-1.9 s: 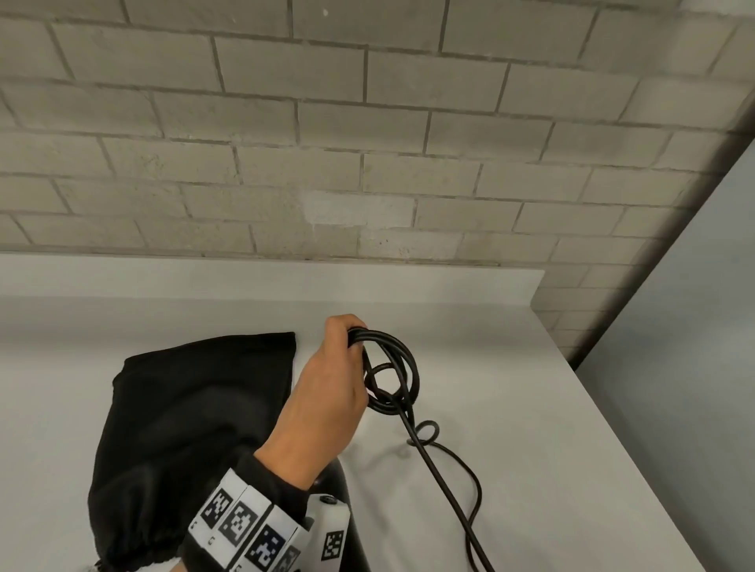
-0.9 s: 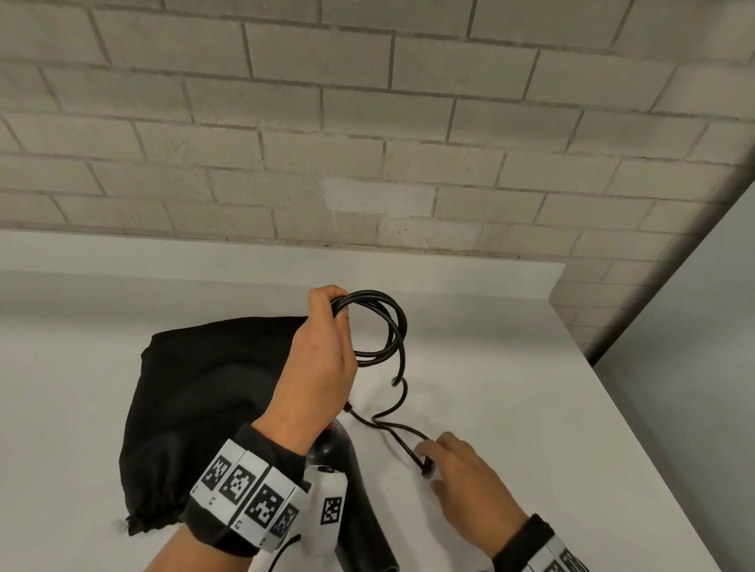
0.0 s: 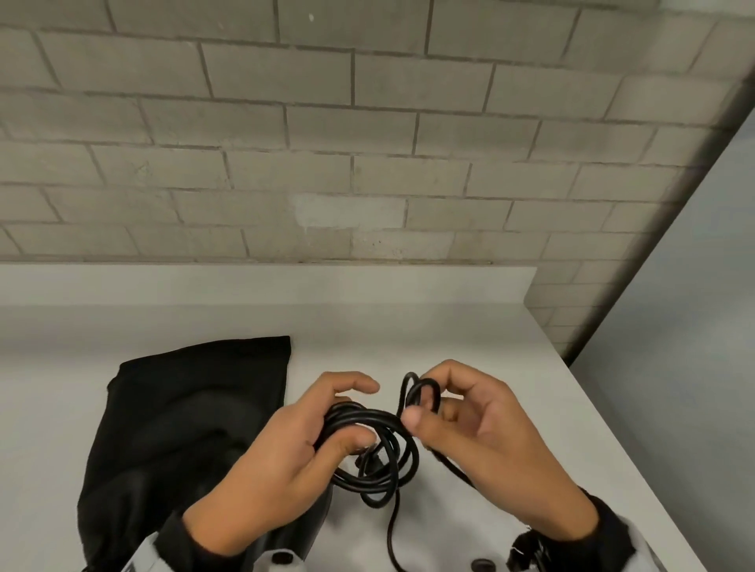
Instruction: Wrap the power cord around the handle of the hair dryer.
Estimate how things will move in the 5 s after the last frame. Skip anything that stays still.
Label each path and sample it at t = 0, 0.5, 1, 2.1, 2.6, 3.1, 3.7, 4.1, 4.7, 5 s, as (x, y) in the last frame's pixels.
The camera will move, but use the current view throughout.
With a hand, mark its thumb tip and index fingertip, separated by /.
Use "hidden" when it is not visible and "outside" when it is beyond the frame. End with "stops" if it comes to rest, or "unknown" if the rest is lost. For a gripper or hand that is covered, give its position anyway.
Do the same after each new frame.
black hair dryer: (307, 519) (299, 538) (293, 561) (287, 548) (291, 506) (296, 508) (278, 495) (271, 502) (273, 511) (289, 518)
black power cord: (377, 448) (377, 450) (382, 445) (370, 440) (356, 413) (362, 420) (320, 401) (311, 408) (320, 397) (364, 417)
left hand: (371, 432)/(381, 394) (380, 423)/(397, 400) (388, 412)/(396, 414) (372, 398)/(385, 401) (349, 366)/(361, 374) (357, 376)/(370, 381) (301, 360)/(315, 336) (286, 373)/(297, 339) (309, 374)/(312, 355) (378, 423)/(357, 401)
right hand: (407, 415)/(419, 414) (396, 413)/(397, 355) (405, 416)/(397, 410) (396, 451)/(402, 458) (421, 510)/(401, 520) outside (520, 499)/(500, 490) (443, 461)/(440, 421) (345, 441)/(343, 446) (402, 395)/(392, 410)

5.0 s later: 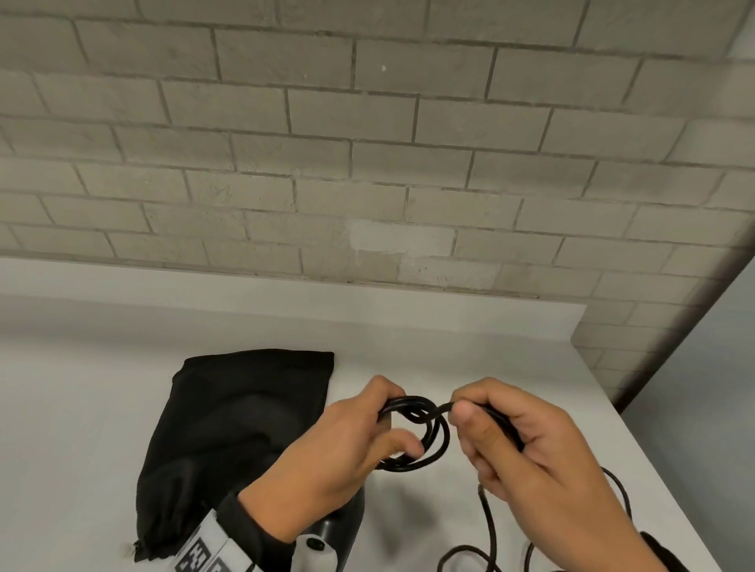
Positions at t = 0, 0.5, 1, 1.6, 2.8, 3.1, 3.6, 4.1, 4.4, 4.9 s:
black hair dryer: (340, 521) (290, 469) (353, 533) (417, 532) (370, 487) (376, 500) (388, 522) (402, 546) (402, 528) (405, 509)
black power cord: (418, 433) (442, 483) (441, 449) (452, 450) (497, 491) (473, 458) (461, 439) (452, 424) (444, 411) (443, 403)
left hand: (427, 442)/(407, 418) (448, 476)/(423, 463) (430, 426)/(413, 443) (456, 433)/(454, 439) (492, 484)/(476, 455) (461, 442)/(471, 456) (442, 413)/(447, 415) (445, 404)/(440, 399) (434, 393)/(432, 391) (424, 369)/(430, 377)
right hand: (460, 414)/(447, 428) (434, 390)/(423, 409) (428, 439)/(414, 365) (459, 427)/(440, 377) (475, 419)/(478, 422) (460, 459)/(460, 445) (443, 449)/(453, 414) (453, 422)/(446, 453) (462, 433)/(457, 455) (468, 486)/(471, 506)

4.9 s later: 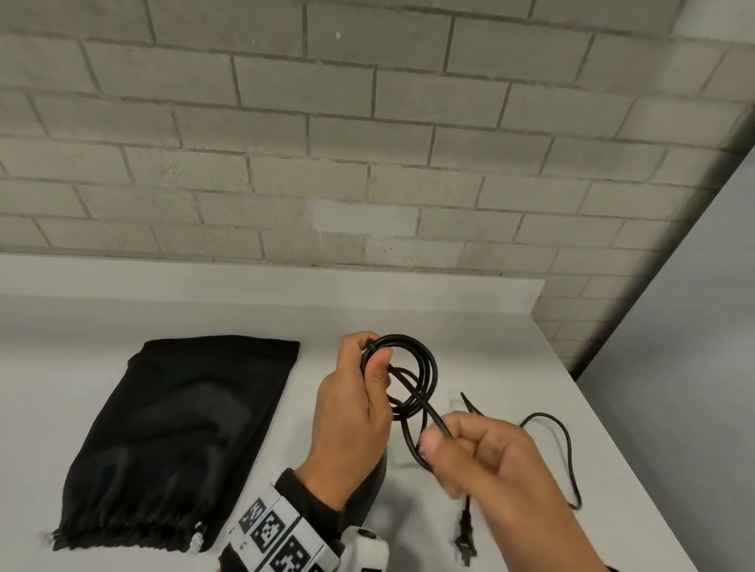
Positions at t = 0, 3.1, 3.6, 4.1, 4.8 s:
black hair dryer: (368, 486) (355, 483) hidden hidden (361, 469)
black power cord: (403, 380) (386, 368) hidden hidden (393, 373)
left hand: (385, 347)/(392, 355) (372, 346)/(376, 345) unknown
right hand: (426, 459)/(432, 478) (374, 413)/(357, 448) unknown

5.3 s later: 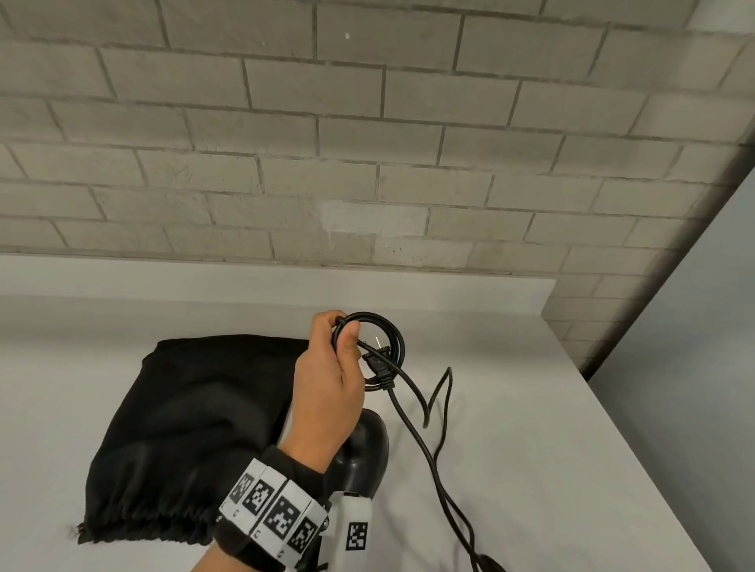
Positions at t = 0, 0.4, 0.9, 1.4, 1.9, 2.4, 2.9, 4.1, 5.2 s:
black hair dryer: (372, 468) (371, 468) (370, 467) (373, 486) (359, 500) hidden hidden (356, 503) (360, 468)
black power cord: (401, 372) (398, 372) (395, 371) (429, 402) (433, 422) (435, 436) (416, 413) (407, 398) (394, 382)

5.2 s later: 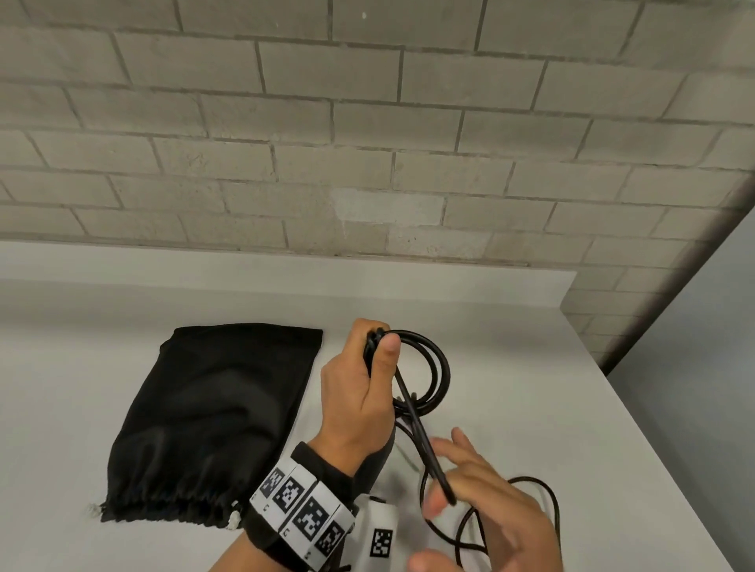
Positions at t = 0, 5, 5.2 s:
black hair dryer: (375, 462) hidden (366, 447)
black power cord: (410, 375) hidden (393, 357)

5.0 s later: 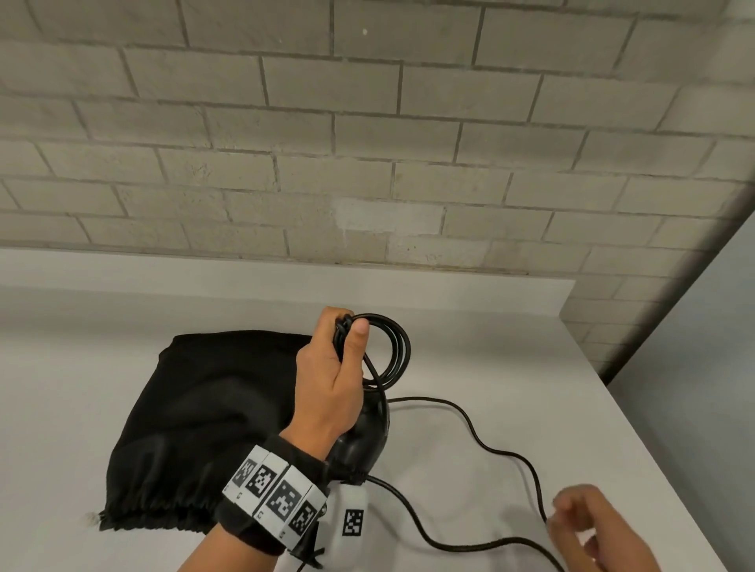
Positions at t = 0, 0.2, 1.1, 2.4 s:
black hair dryer: hidden (364, 455) (361, 486) hidden
black power cord: hidden (391, 365) (428, 402) (417, 400)

